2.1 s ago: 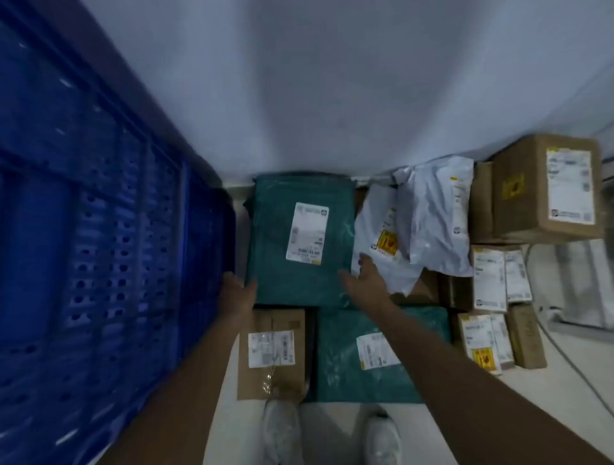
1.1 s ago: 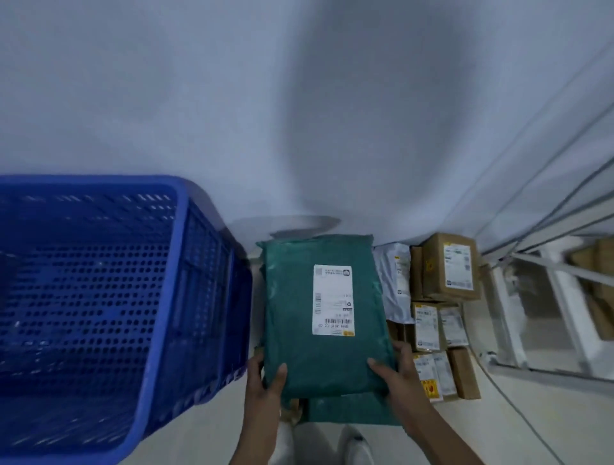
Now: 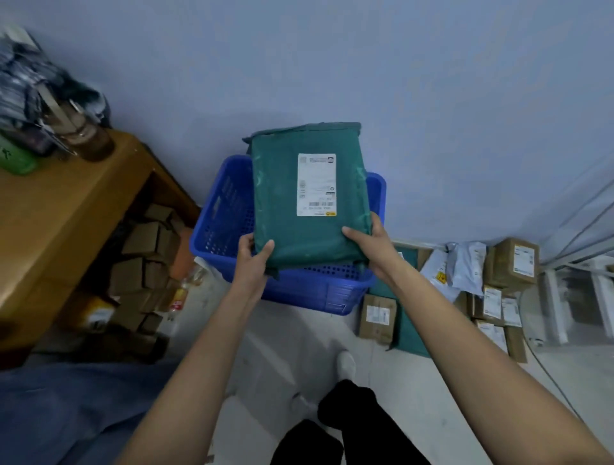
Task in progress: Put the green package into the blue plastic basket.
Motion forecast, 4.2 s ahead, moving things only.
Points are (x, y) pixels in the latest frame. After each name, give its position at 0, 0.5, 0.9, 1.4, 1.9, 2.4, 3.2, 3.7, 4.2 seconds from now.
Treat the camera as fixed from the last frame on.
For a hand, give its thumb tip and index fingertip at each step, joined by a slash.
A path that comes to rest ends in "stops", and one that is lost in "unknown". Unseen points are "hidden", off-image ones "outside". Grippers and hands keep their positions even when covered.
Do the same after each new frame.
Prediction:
green plastic mailer package: (310, 195) (260, 202) (268, 233) (270, 244) (269, 246) (267, 241) (289, 253) (300, 249) (279, 242)
left hand: (271, 241)/(262, 238) (225, 217)/(220, 213) (233, 230)/(227, 226) (234, 240)/(231, 236) (233, 239)/(233, 237) (249, 245)/(249, 231) (264, 248)/(263, 253) (262, 226)/(256, 227) (257, 218)/(258, 206)
right hand: (340, 226)/(355, 212) (282, 209)/(294, 200) (278, 229)/(288, 221) (274, 242)/(282, 236) (272, 248)/(280, 242) (260, 243)/(279, 238) (297, 233)/(310, 244) (305, 219)/(318, 209) (265, 194)/(269, 174)

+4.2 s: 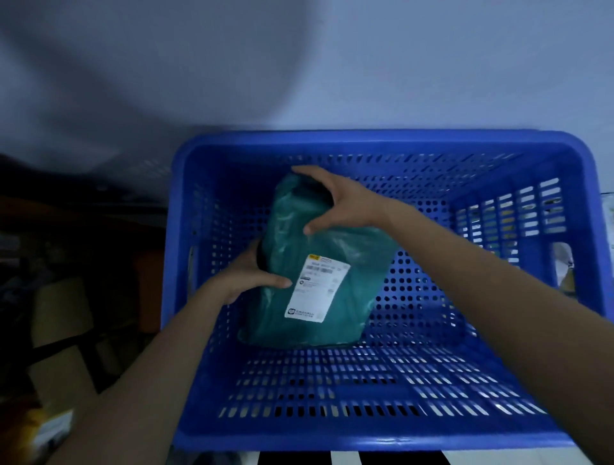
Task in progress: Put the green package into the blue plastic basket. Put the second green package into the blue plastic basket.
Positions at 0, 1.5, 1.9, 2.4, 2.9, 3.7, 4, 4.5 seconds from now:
green plastic mailer package: (319, 273) (287, 258) (283, 253) (273, 251) stops
left hand: (296, 287)/(277, 238) (273, 296)/(257, 256) (286, 281)/(265, 247) (526, 270)/(486, 193) outside outside outside (542, 352)/(529, 350)
right hand: (305, 234)/(294, 171) (307, 274)/(326, 254) (319, 282)/(347, 236) (596, 311)/outside outside outside outside (611, 354)/(603, 347)

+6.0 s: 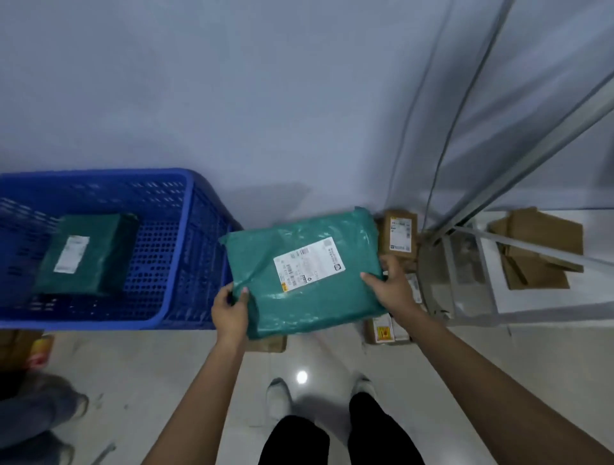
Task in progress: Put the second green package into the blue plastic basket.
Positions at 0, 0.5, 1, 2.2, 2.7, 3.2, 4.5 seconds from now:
green plastic mailer package: (305, 272) (141, 258) outside (89, 235) (132, 254) (141, 254) (139, 251)
left hand: (245, 290)/(243, 287) outside outside (50, 177)/(58, 181) (114, 207)/(118, 212) (135, 211)/(143, 213) (132, 233)/(133, 209)
right hand: (361, 273)/(373, 262) (210, 266)/(234, 260) (45, 304)/(83, 310) (81, 303)/(87, 304) (119, 304)/(129, 307) (129, 297)/(139, 298) (143, 234)/(149, 212)

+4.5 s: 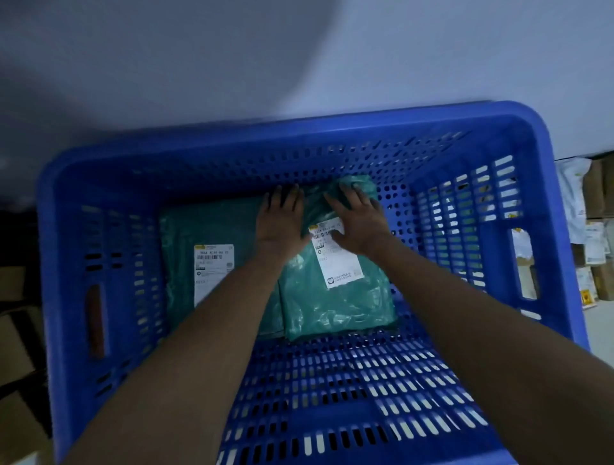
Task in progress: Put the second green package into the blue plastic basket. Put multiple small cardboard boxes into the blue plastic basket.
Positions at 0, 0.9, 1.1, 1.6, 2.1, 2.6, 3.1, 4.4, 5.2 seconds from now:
brown cardboard box with label: (606, 185) (606, 185) (606, 185) (606, 185) (606, 185) (606, 185) (606, 185) outside outside
left hand: (314, 232)/(300, 187) (261, 364)/(256, 329) (321, 333)/(303, 263) outside outside outside outside outside outside
right hand: (332, 231)/(330, 190) (407, 353)/(428, 297) (511, 389)/(559, 298) outside outside outside outside outside outside

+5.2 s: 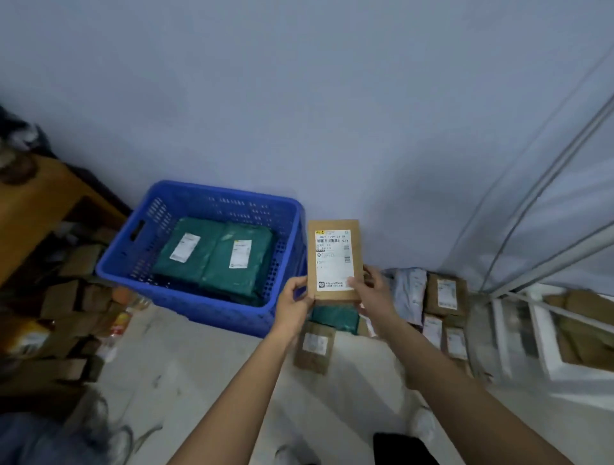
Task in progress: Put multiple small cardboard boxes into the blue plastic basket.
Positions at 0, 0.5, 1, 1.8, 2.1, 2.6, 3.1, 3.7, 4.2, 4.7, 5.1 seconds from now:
brown cardboard box with label: (334, 260) (223, 260) (230, 233) (275, 246) stops
left hand: (316, 295)/(314, 281) (199, 298)/(197, 285) (207, 254)/(207, 244) (254, 257)/(257, 253) (253, 259)/(262, 256) (257, 262)/(266, 261) (243, 236)/(245, 235) (290, 238)/(291, 235) (345, 325)/(347, 325) (328, 325)/(331, 326) (406, 331)/(406, 329)
right hand: (349, 279)/(358, 265) (234, 275)/(245, 261) (234, 247)/(246, 243) (275, 261)/(289, 263) (276, 266)/(286, 264) (278, 267)/(281, 271) (264, 240)/(266, 242) (339, 271)/(334, 271) (396, 340)/(390, 342) (390, 342)/(385, 345) (459, 340)/(457, 343)

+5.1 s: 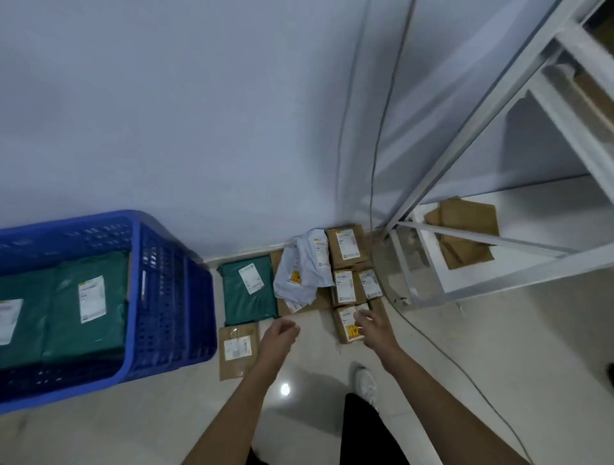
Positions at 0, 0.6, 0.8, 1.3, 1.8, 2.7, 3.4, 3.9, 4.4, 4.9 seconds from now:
small cardboard box with large label: (344, 287) (344, 287) (346, 285) (365, 298) (348, 266) (49, 376) (83, 326) (150, 329) (154, 328) (160, 328)
left hand: (298, 329)/(297, 327) (340, 296)/(339, 293) (345, 295)/(347, 294) (363, 312)/(361, 306) (346, 290)/(347, 281) outside (26, 355)/(15, 353) (120, 345)/(133, 337) (131, 351)/(132, 347) (130, 356)/(136, 352)
right hand: (353, 312)/(354, 314) (366, 295)/(368, 290) (356, 298)/(362, 289) (374, 307)/(375, 299) (365, 282)/(365, 271) (31, 425)/(54, 386) (67, 326)/(86, 317) (142, 333)/(159, 318) (151, 332)/(168, 318) (149, 330)/(167, 318)

